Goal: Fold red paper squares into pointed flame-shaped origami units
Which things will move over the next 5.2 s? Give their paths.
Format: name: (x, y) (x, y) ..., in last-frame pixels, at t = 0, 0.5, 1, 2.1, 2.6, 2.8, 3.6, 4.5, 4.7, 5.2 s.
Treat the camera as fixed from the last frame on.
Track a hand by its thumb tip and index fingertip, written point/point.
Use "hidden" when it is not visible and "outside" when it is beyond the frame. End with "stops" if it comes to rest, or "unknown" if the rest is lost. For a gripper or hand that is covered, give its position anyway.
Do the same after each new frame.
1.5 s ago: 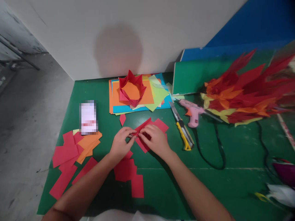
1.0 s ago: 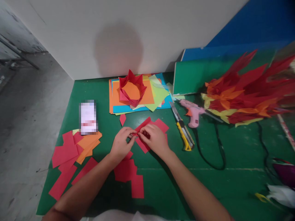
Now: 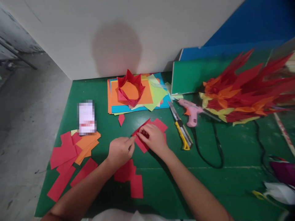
folded red paper piece: (141, 130) (141, 130) (141, 130) (143, 134) (144, 137) (145, 137) (145, 138) stops
left hand: (131, 140)/(136, 138) (132, 141)/(136, 138) (131, 141)/(136, 138) (135, 140)/(139, 136) (134, 139)/(139, 135) (133, 140)/(141, 133) (132, 139)/(139, 135) stops
right hand: (138, 132)/(140, 135) (138, 133)/(141, 135) (138, 132)/(142, 136) (145, 131)/(141, 128) (144, 129)/(139, 125) (141, 127)/(139, 126) (145, 129)/(138, 130) (144, 130)/(139, 132) (144, 131)/(139, 132) (144, 133)/(138, 133)

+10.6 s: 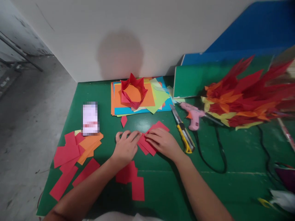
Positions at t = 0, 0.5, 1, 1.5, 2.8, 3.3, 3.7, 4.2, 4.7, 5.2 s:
folded red paper piece: (146, 141) (147, 141) (146, 139) (147, 132) stops
right hand: (148, 139)/(145, 137) (151, 137)/(149, 136) (146, 141)/(144, 134) (147, 140)/(143, 139) (144, 134)/(145, 136) (147, 133)/(147, 135) (152, 133)/(148, 134) (147, 134)/(140, 132) (147, 133)/(138, 132) (147, 134)/(138, 133)

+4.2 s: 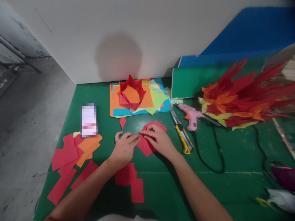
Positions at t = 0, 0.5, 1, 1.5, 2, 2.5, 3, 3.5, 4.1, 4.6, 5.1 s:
left hand: (131, 145)/(142, 140) (131, 145)/(142, 140) (132, 146)/(142, 140) (132, 145)/(142, 139) (132, 145)/(142, 141) (133, 144)/(141, 144) (138, 142)/(140, 145) (139, 144)/(140, 149) (136, 142)/(139, 145) (138, 146)/(139, 147) (138, 145)/(141, 146)
right hand: (146, 135)/(139, 133) (145, 134)/(137, 133) (146, 135)/(137, 135) (148, 131)/(144, 125) (145, 136)/(138, 133) (145, 135)/(138, 130) (147, 134)/(141, 131) (146, 134)/(141, 132) (148, 137)/(141, 136) (146, 138)/(140, 137) (146, 144)/(140, 143)

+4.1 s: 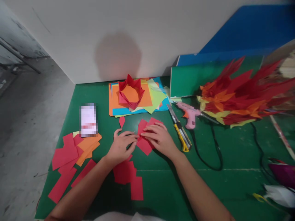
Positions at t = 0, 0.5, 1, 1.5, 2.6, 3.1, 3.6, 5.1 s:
folded red paper piece: (143, 133) (143, 133) (143, 133) (143, 133) (144, 136) (145, 136) (145, 137) (145, 139)
left hand: (135, 141)/(138, 144) (137, 144)/(138, 146) (137, 144)/(140, 145) (138, 145)/(141, 147) (141, 148)/(145, 144) (141, 146)/(144, 144) (140, 145)/(144, 144) (142, 144)/(143, 133)
right hand: (147, 135)/(140, 135) (145, 137)/(139, 135) (145, 142)/(139, 142) (150, 131)/(148, 124) (146, 133)/(145, 126) (145, 129)/(143, 127) (144, 131)/(142, 131) (145, 132)/(141, 132)

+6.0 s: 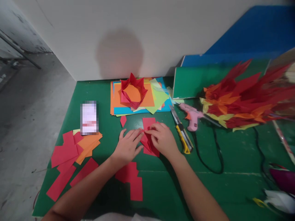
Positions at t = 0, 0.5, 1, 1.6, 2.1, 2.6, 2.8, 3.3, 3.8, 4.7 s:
left hand: (143, 144)/(144, 134) (141, 142)/(142, 134) (136, 140)/(142, 137) (131, 144)/(142, 136) (130, 144)/(142, 136) (130, 144)/(142, 136) (131, 144)/(142, 136) (130, 143)/(141, 137) (130, 143)/(140, 140) (139, 138)/(139, 139)
right hand: (152, 132)/(145, 132) (152, 134)/(147, 130) (145, 141)/(144, 138) (146, 142)/(144, 141) (147, 141)/(144, 140) (146, 141)/(144, 141) (146, 141)/(143, 140) (144, 143)/(143, 139) (143, 143)/(144, 139) (145, 140)/(144, 141)

